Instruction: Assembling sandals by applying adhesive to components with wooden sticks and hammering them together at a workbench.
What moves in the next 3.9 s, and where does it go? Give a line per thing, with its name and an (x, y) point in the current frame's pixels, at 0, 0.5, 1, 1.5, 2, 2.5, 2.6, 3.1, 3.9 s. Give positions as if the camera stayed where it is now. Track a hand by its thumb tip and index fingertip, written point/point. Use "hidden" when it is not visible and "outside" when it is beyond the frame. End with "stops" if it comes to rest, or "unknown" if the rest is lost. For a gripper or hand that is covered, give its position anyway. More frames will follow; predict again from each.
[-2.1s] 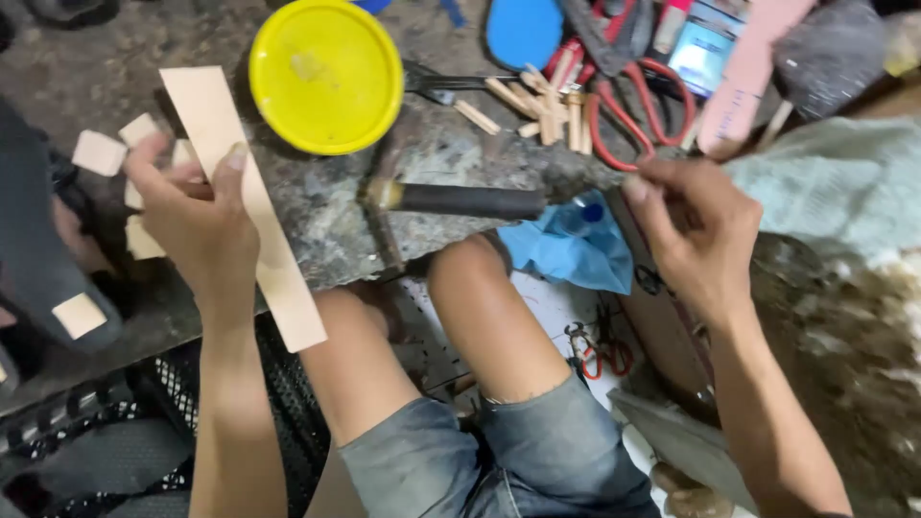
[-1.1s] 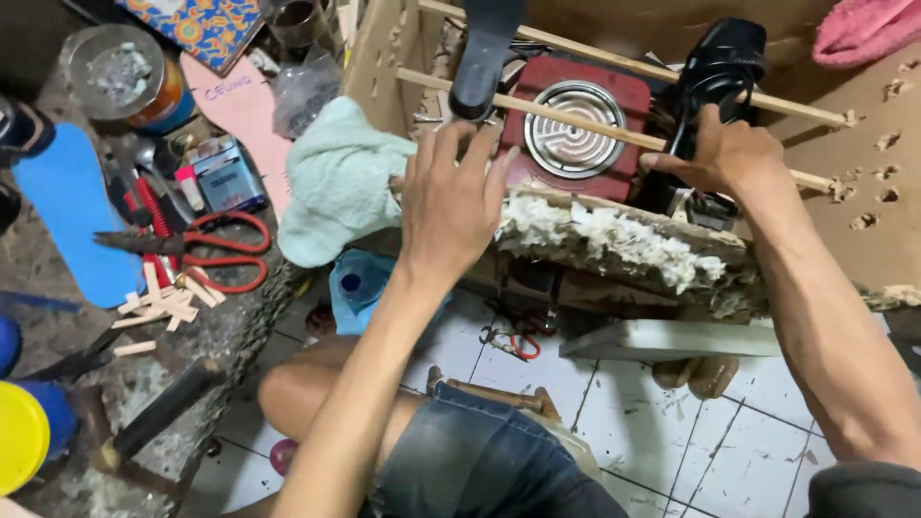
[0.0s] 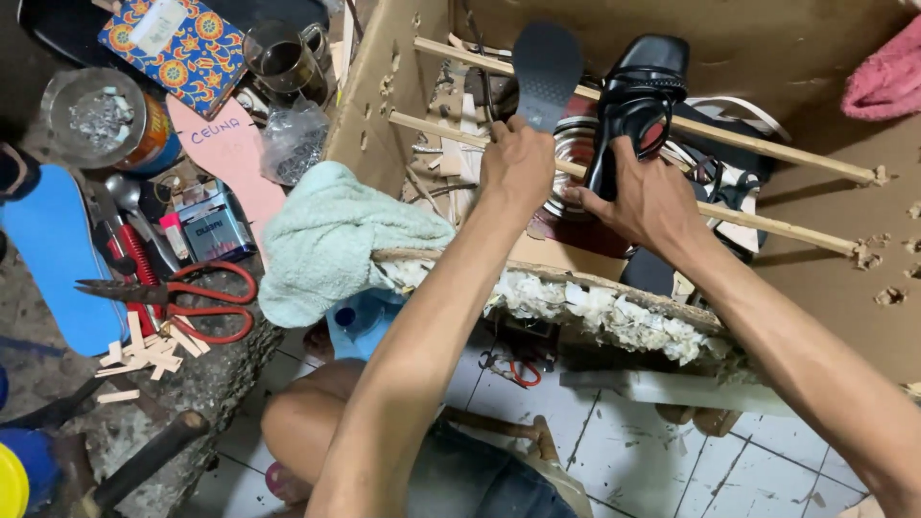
black rubber sole: (545, 83) (539, 90) (532, 104) stops
black rubber sole: hidden hidden hidden hidden hidden hidden hidden outside (456, 75)
black strappy sandal: hidden hidden hidden hidden hidden hidden hidden outside (734, 132)
left hand: (546, 166)/(532, 154) (533, 173)/(541, 134) (276, 491)/(274, 349) unknown
right hand: (577, 197)/(617, 162) (580, 177)/(627, 154) (36, 517)/(30, 290) unknown

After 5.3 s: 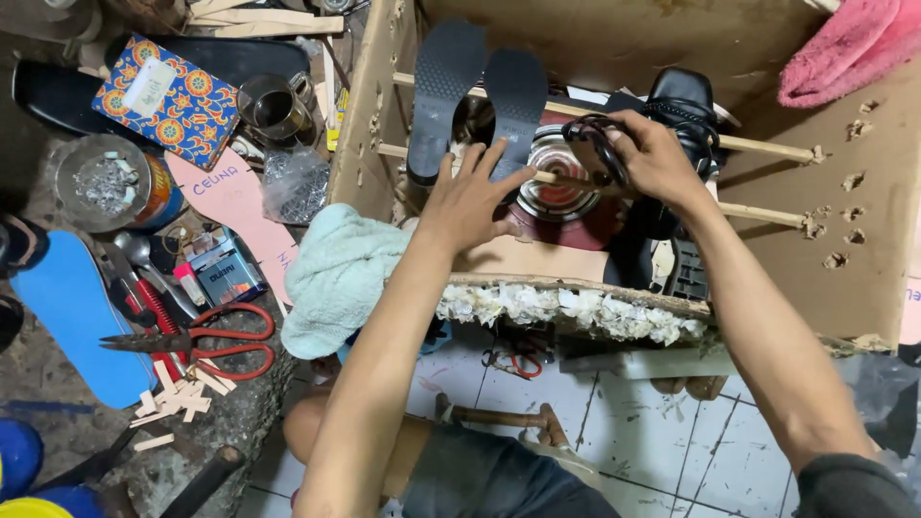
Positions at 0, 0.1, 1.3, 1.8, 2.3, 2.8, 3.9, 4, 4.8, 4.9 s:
black strappy sandal: (604, 144) (606, 145) (598, 148) (596, 148) (592, 148) (644, 107) (611, 137) (611, 138) (611, 139) (618, 132)
left hand: (512, 226)/(534, 169) (516, 217)/(530, 169) (516, 199)/(524, 169) (514, 199)/(524, 170) (512, 199)/(527, 173) (513, 200)/(524, 171) (514, 201)/(524, 175) (513, 201)/(524, 175) (516, 203)/(526, 171) (521, 198)/(526, 162)
right hand: (611, 132)/(599, 125) (613, 128)/(600, 120) (604, 132)/(592, 128) (603, 132)/(590, 129) (602, 133)/(588, 120) (660, 95)/(676, 77) (610, 130)/(628, 102) (610, 132)/(627, 103) (609, 131)/(627, 102) (618, 125)/(637, 97)

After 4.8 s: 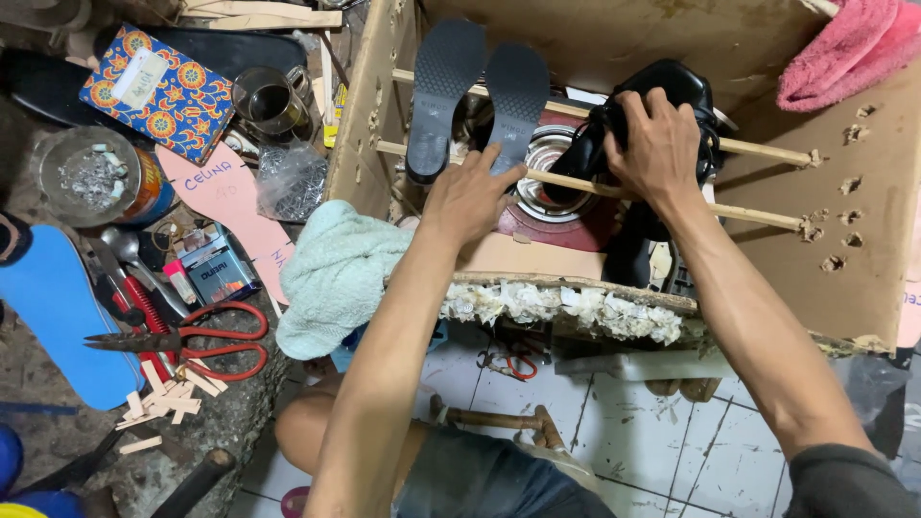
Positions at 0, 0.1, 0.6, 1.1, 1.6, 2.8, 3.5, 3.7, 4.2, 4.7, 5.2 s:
black-handled hammer: (190, 488) (190, 488) (190, 488) (190, 488) (195, 502) (391, 478) (387, 461) (394, 462) (419, 479) (472, 480) (434, 479)
black strappy sandal: (612, 137) (619, 130) (546, 314) outside outside outside outside outside outside outside outside
left hand: (517, 199)/(527, 168) (522, 195)/(527, 159) (505, 414)/(456, 311) outside outside outside outside outside outside outside outside
right hand: (610, 128)/(628, 99) (619, 122)/(638, 94) (551, 268)/(552, 261) outside outside outside outside outside outside outside outside

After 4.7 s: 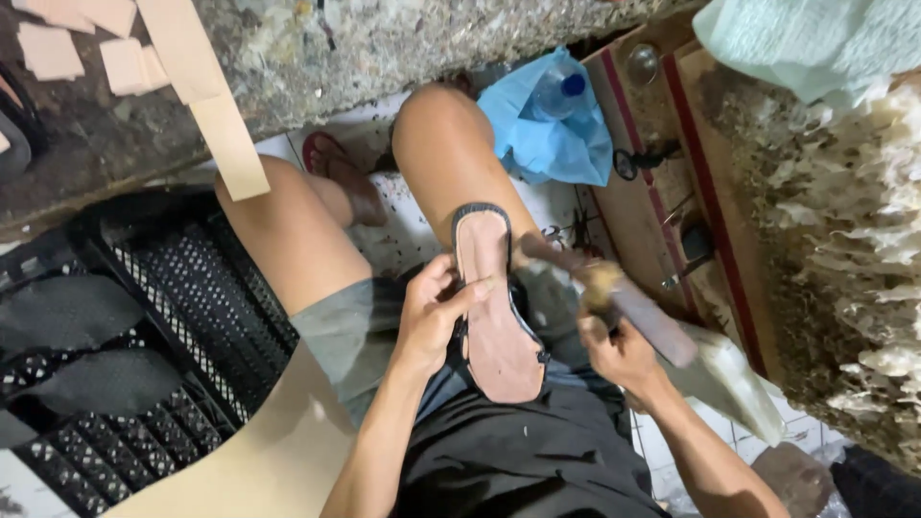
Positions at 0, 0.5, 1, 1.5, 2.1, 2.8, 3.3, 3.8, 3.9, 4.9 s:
black-handled hammer: (604, 302) (646, 273) (618, 269) (597, 315) (594, 363) (539, 264) (354, 51) (369, 70) stops
black strappy sandal: (495, 304) (417, 284) (433, 291) (432, 292) (422, 297) (417, 297) (413, 279) (412, 270) (411, 270) (411, 281)
left hand: (491, 282)/(478, 257) (409, 301)/(377, 273) (407, 309)/(383, 294) (408, 314)/(390, 302) (403, 311)/(390, 304) (403, 315)/(391, 303) (379, 298)/(364, 269) (367, 295)/(348, 307) (364, 305)/(319, 287) (376, 327)/(381, 322)
right hand: (579, 315)/(577, 326) (627, 285)/(599, 283) (607, 274)/(590, 313) (598, 324)/(572, 364) (573, 375)/(563, 385) (526, 287)/(543, 292) (334, 46)/(355, 20) outside outside/(479, 7) (412, 274)/(403, 269)

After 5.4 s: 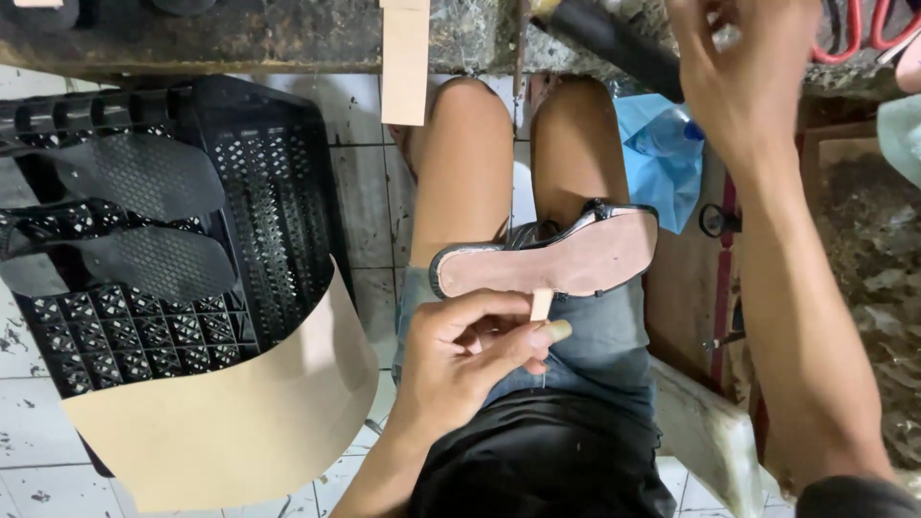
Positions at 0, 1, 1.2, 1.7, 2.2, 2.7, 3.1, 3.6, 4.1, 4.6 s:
small beige stick: (541, 307) (563, 324) (528, 307) (522, 292) (526, 298) outside outside stops
left hand: (544, 333)/(537, 321) (503, 330)/(485, 310) (468, 293)/(458, 266) (506, 290)/(477, 266) (482, 281)/(475, 263) (501, 275)/(487, 253) (606, 141)/(594, 117) outside outside outside

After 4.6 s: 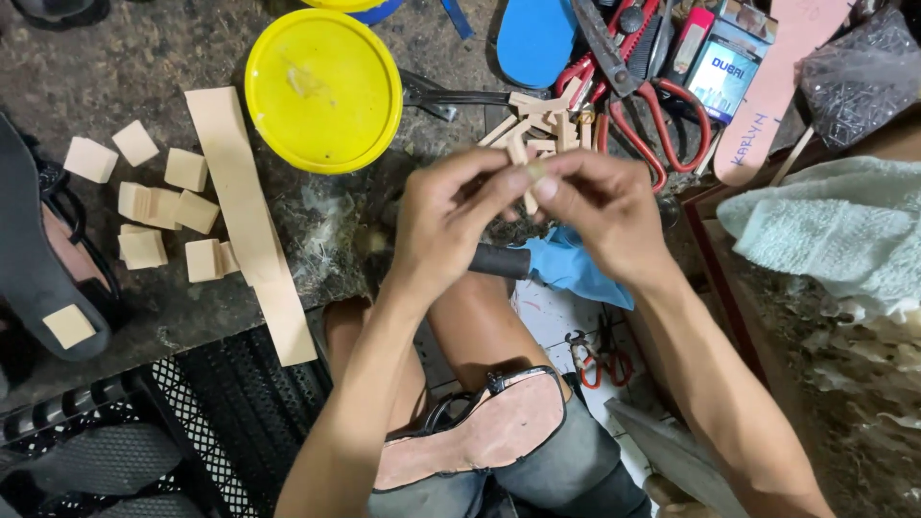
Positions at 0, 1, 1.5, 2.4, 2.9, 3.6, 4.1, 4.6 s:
stack of small beige sticks: (522, 173) outside (501, 273) (552, 133) (561, 217) hidden hidden (581, 183)
left hand: (528, 180)/(535, 173) outside (493, 290)/(486, 274) (515, 122)/(519, 110) (547, 221)/(558, 214) (595, 166)/(600, 150) (566, 192)/(572, 179) (574, 208)/(560, 186)
right hand: (528, 186)/(521, 179) outside/(619, 478) (579, 223)/(582, 208) (575, 155)/(579, 144) (548, 245)/(555, 232) (615, 181)/(615, 143) (591, 166)/(590, 145) (595, 179)/(585, 157)

